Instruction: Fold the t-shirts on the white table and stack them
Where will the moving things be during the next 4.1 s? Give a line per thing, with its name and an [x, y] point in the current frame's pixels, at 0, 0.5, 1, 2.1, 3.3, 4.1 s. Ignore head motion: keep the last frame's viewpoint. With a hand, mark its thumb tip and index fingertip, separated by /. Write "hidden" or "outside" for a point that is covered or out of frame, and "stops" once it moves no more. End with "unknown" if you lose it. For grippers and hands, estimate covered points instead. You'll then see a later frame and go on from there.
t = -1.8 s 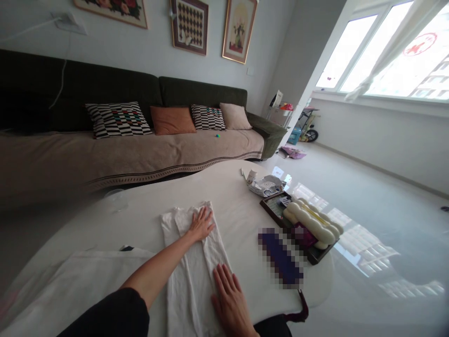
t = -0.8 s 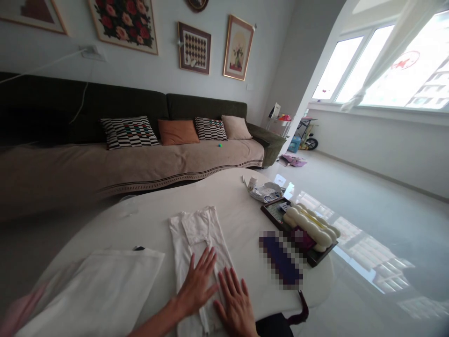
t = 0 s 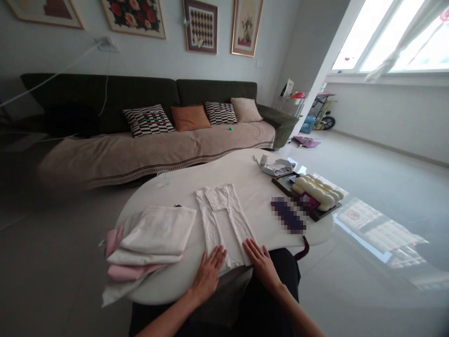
white t-shirt with colorful print: [224, 225] [230, 239] [229, 229] [225, 227] [235, 232] [238, 224]
left hand: [216, 278]/[227, 254] [211, 303]/[234, 288] [212, 217]/[214, 215] [226, 227]/[220, 212] [226, 234]/[232, 226] [243, 257]/[243, 244]
right hand: [260, 263]/[244, 245] [269, 283]/[247, 273] [240, 213]/[240, 210] [229, 221]/[232, 209] [255, 232]/[246, 225] [253, 223]/[249, 219]

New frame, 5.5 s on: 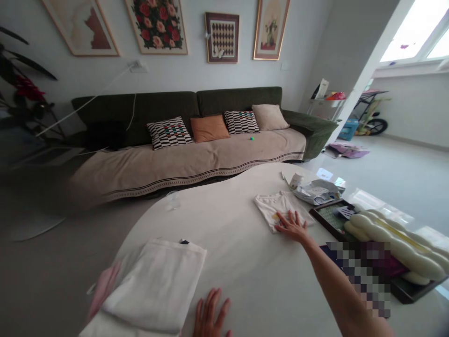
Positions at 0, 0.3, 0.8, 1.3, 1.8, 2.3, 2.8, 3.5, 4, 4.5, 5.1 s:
white number 7 jersey with navy trim: [160, 284] [160, 284] [154, 289] [142, 322] outside hidden hidden [234, 295] [238, 289] [241, 278] [237, 278]
left hand: [222, 328]/[228, 301] outside/[229, 304] outside/[225, 318] outside outside unknown
right hand: [275, 225]/[278, 213] [270, 230]/[271, 219] [185, 266]/[182, 257] outside outside unknown

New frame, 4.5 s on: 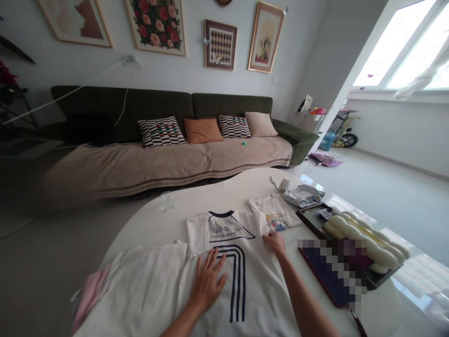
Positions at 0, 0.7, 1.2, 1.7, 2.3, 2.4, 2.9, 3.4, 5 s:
right hand: [263, 230]/[266, 228] [241, 235]/[239, 226] [234, 231]/[239, 219] [232, 233]/[240, 221] [234, 233]/[239, 222] [233, 233]/[239, 222] [236, 231]/[241, 218] outside outside

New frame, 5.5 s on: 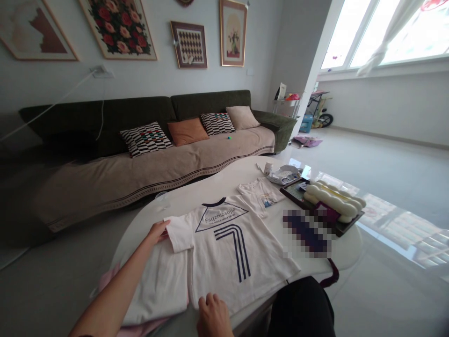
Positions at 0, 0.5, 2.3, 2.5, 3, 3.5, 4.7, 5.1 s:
white number 7 jersey with navy trim: [232, 253] [242, 251] [242, 247] [242, 249] [247, 252] [242, 252] [236, 251] [235, 253]
right hand: [208, 320]/[200, 311] [231, 300]/[234, 302] [243, 290]/[237, 274] [279, 258]/[276, 249] [285, 256]/[285, 252] [281, 258]/[279, 257] [282, 290]/[259, 262] [277, 288]/[257, 272]

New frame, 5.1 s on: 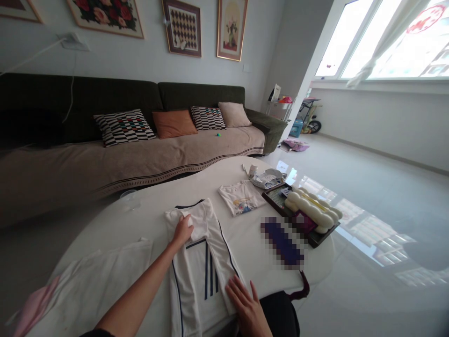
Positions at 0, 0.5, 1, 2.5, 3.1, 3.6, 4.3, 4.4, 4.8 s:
white number 7 jersey with navy trim: [203, 265] [203, 260] [203, 257] [195, 274] [198, 280] [198, 303] [205, 263] [206, 261] [201, 260]
left hand: [191, 226]/[192, 216] [211, 214]/[212, 205] [215, 214]/[212, 203] outside outside outside [184, 238]/[189, 232] [185, 235]/[189, 230] [190, 238]/[191, 224]

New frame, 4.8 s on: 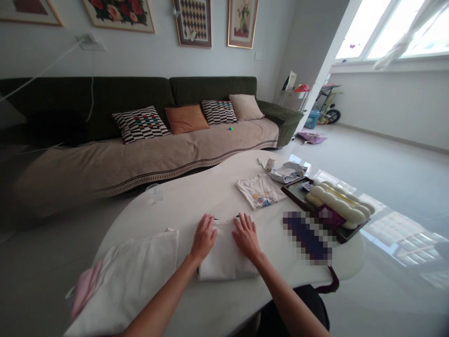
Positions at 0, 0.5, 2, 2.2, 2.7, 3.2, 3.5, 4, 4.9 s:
white number 7 jersey with navy trim: [227, 250] [226, 250] [228, 287] [239, 275] [240, 268] [241, 274] [248, 261] [263, 187] [262, 192]
left hand: [215, 229]/[214, 216] [226, 243]/[223, 224] [196, 245]/[197, 227] [198, 239]/[195, 232] [220, 264]/[212, 243] [217, 285]/[217, 259] [223, 270]/[223, 241] [251, 196]/[246, 182] [168, 243]/[174, 229]

